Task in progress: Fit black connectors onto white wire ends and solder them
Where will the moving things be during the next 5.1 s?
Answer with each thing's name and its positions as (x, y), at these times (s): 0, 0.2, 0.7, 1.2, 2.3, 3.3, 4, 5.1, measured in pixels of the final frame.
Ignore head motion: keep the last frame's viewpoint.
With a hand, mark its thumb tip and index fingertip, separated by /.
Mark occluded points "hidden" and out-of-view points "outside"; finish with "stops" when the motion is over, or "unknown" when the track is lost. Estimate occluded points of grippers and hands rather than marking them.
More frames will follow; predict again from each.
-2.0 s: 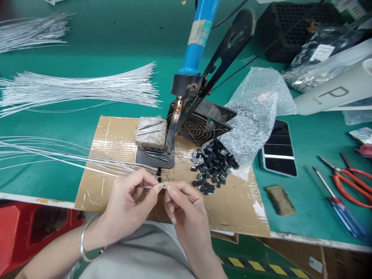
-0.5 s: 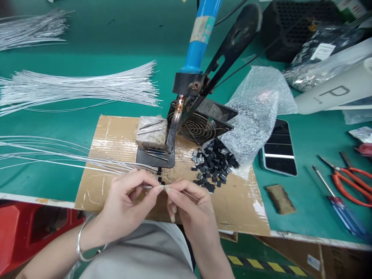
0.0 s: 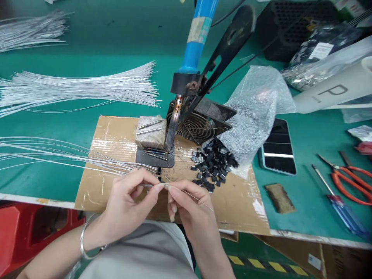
small bunch of white wires: (87, 168) (88, 169) (88, 170) (89, 170) (92, 162) (94, 157) (94, 149) (96, 145)
small black connector: hidden hidden hidden (195, 161) (165, 180) (167, 176) (165, 159) (167, 155)
thin silver solder wire: (198, 200) (196, 200) (219, 205) (218, 203) (198, 193) hidden (194, 193) (196, 183)
left hand: (157, 184)/(158, 193) (157, 183)/(159, 191) (155, 178)/(157, 183) (156, 179)/(158, 182) (158, 178)/(158, 184) (160, 173)/(161, 179) (159, 161)/(160, 166) (160, 155)/(162, 157)
right hand: (172, 187)/(167, 188) (170, 187)/(167, 189) (191, 178)/(188, 172) (196, 167)/(195, 165) (169, 179)/(168, 177) unknown

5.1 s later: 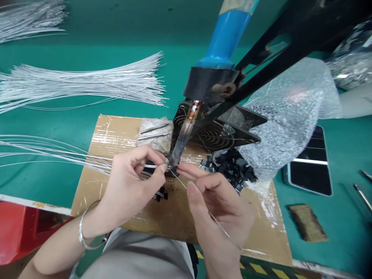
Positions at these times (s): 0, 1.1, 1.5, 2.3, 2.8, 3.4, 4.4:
small bunch of white wires: (87, 156) (84, 155) (83, 156) (82, 156) (81, 156) stops
thin silver solder wire: (206, 209) (205, 209) (207, 211) (205, 212) (203, 213) (202, 213) (201, 214)
right hand: (189, 180)/(191, 196) (188, 180)/(191, 195) (188, 182)/(190, 196) (186, 181)/(190, 197) stops

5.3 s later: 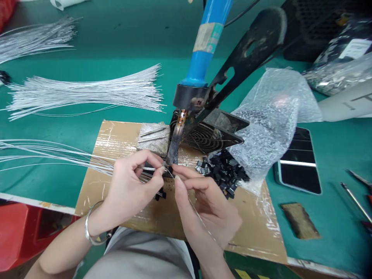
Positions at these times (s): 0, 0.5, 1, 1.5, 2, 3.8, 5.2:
thin silver solder wire: (195, 210) (194, 211) (193, 211) (192, 212) (196, 212) (240, 223) (195, 235)
small bunch of white wires: hidden hidden hidden hidden hidden (60, 172) (89, 202)
left hand: (159, 168)/(162, 174) (160, 168)/(162, 175) (159, 169)/(161, 174) (159, 169)/(162, 176) (157, 173)/(159, 177) (61, 169)/(61, 174) (86, 195)/(86, 204)
right hand: (174, 182)/(177, 191) (175, 183)/(178, 190) (174, 183)/(177, 190) (173, 184)/(175, 189) (182, 181)/(184, 186) (234, 212)/(222, 211) (166, 217)/(169, 234)

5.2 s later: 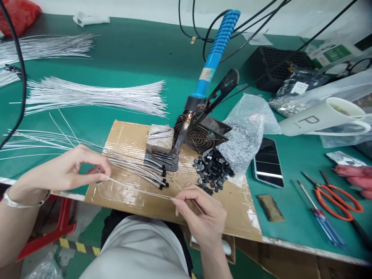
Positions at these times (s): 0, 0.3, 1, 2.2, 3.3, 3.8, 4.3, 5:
thin silver solder wire: (196, 205) (190, 207) (195, 192) (194, 190) (195, 194) (195, 195) (196, 192) (197, 192)
small bunch of white wires: (110, 180) (107, 160) (111, 156) (112, 151) (110, 164) (110, 165) (111, 162) (112, 161)
left hand: (107, 176)/(106, 183) (144, 190)/(152, 177) (168, 181)/(164, 186) (167, 181)/(164, 188) (166, 179)/(164, 186) (167, 176)/(164, 183) (168, 180)/(164, 187) (168, 180)/(163, 186)
right hand: (173, 195)/(176, 207) (170, 195)/(170, 204) (199, 179)/(174, 182) (176, 181)/(172, 186) (180, 179)/(172, 181) (174, 182)/(172, 182) (176, 182)/(174, 186) (177, 183)/(173, 185)

